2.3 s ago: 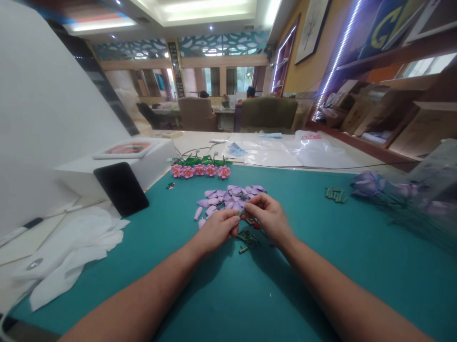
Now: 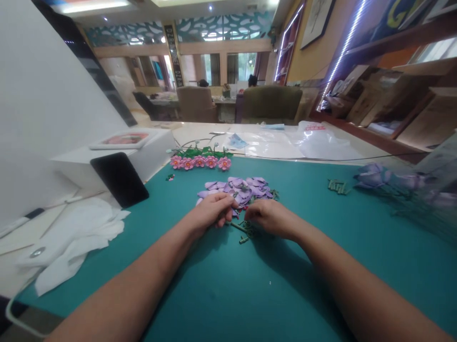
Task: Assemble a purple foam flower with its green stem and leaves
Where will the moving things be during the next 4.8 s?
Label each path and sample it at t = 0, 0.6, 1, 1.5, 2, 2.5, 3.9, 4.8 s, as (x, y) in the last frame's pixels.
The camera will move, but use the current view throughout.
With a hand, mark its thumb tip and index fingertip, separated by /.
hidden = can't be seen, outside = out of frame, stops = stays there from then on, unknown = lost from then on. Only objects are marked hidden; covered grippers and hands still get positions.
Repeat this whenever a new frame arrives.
long green flower stem: (235, 201) (235, 201) (235, 200) (235, 200) (238, 207) (241, 211) stops
left hand: (237, 199)/(237, 208) (237, 202)/(240, 206) (236, 203)/(239, 203) (236, 203)/(240, 203) (238, 209)/(239, 213) (239, 215)/(243, 218) (240, 219)/(246, 219) (240, 219)/(246, 219)
right hand: (253, 218)/(244, 224) (265, 207)/(257, 211) (266, 210)/(258, 215) (263, 206)/(252, 207) unknown

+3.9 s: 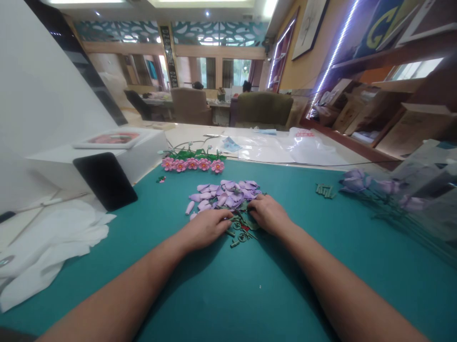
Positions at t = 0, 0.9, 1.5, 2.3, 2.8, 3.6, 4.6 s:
long green flower stem: (233, 217) (232, 217) (232, 213) (232, 209) stops
left hand: (232, 222)/(237, 222) (231, 222)/(237, 223) (230, 217)/(236, 216) (230, 211)/(235, 215) stops
right hand: (252, 211)/(248, 211) (257, 214)/(254, 217) (243, 206)/(242, 202) (236, 204)/(242, 203) (235, 204)/(242, 204) (235, 206)/(240, 205) (244, 194)/(249, 194)

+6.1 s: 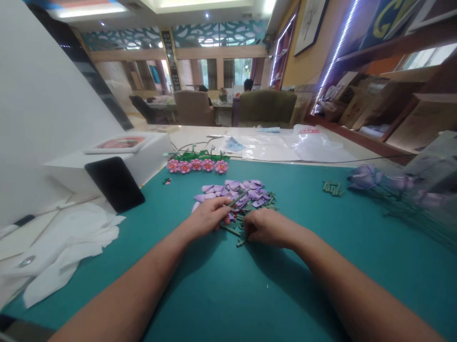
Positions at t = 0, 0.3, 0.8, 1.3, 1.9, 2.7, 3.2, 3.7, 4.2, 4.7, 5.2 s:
small green connector piece: hidden hidden hidden hidden hidden hidden hidden (263, 194) (250, 191) (249, 195) (242, 199)
right hand: (255, 239)/(247, 238) (256, 227)/(250, 227) (262, 216)/(252, 220) (265, 204)/(256, 206) (277, 205)/(268, 207) (272, 201)/(262, 197) (267, 203)/(265, 202) (264, 195)/(262, 196) (250, 194)/(251, 191) (248, 198)/(249, 194) (244, 204)/(243, 200)

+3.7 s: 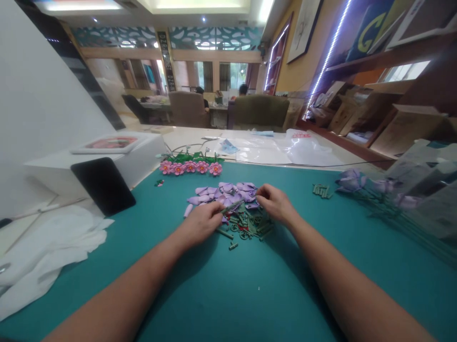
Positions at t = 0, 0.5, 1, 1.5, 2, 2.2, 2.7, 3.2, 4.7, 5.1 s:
long green flower stem: (226, 209) (229, 206) (229, 207) (229, 208) (164, 245) (164, 243) (161, 248) (164, 239) stops
small green connector piece: (256, 197) (243, 194) (242, 197) (236, 202) (231, 205) (230, 205) hidden hidden hidden hidden
left hand: (220, 216)/(226, 218) (225, 211)/(229, 211) (225, 212)/(229, 214) (226, 214)/(232, 210) (226, 211)/(230, 212) (225, 212)/(229, 210) (220, 207)/(224, 207) (219, 208)/(222, 208) (223, 207)/(221, 211) (223, 208)/(223, 212)
right hand: (257, 198)/(255, 198) (243, 197)/(244, 194) (241, 201)/(243, 197) (237, 207)/(237, 203) (233, 207)/(231, 204) (234, 207)/(229, 205) (231, 206)/(221, 200) (230, 209)/(216, 201) (248, 210)/(243, 212) (258, 206)/(250, 210)

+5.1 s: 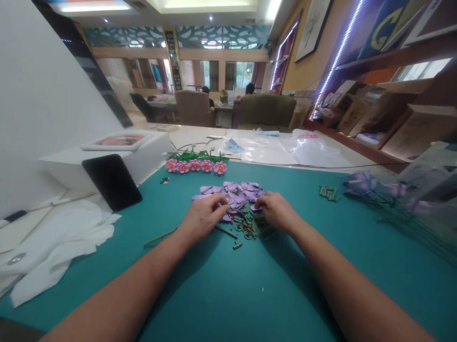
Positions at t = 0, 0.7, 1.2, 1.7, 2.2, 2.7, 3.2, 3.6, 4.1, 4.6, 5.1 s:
long green flower stem: (170, 233) (171, 232) (172, 231) (173, 232) (173, 232) (174, 232) (176, 228) stops
right hand: (263, 206)/(255, 210) (249, 212)/(244, 215) (249, 215)/(248, 218) (252, 215)/(251, 217) (237, 206)/(242, 207) (233, 209)/(237, 205) (231, 208)/(236, 211) (231, 206)/(236, 213) (258, 232)/(254, 237) stops

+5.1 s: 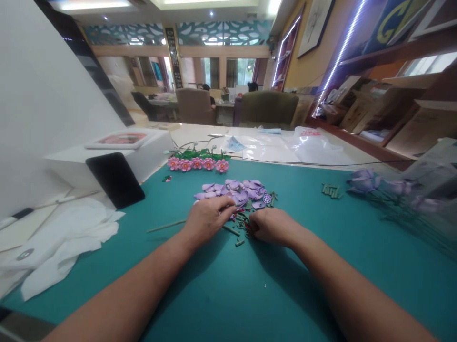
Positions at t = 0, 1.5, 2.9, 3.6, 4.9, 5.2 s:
right hand: (261, 231)/(255, 232) (238, 207)/(234, 202) (256, 204)/(251, 207) (244, 216)/(237, 220) (245, 205)/(243, 205) (243, 206)/(240, 204)

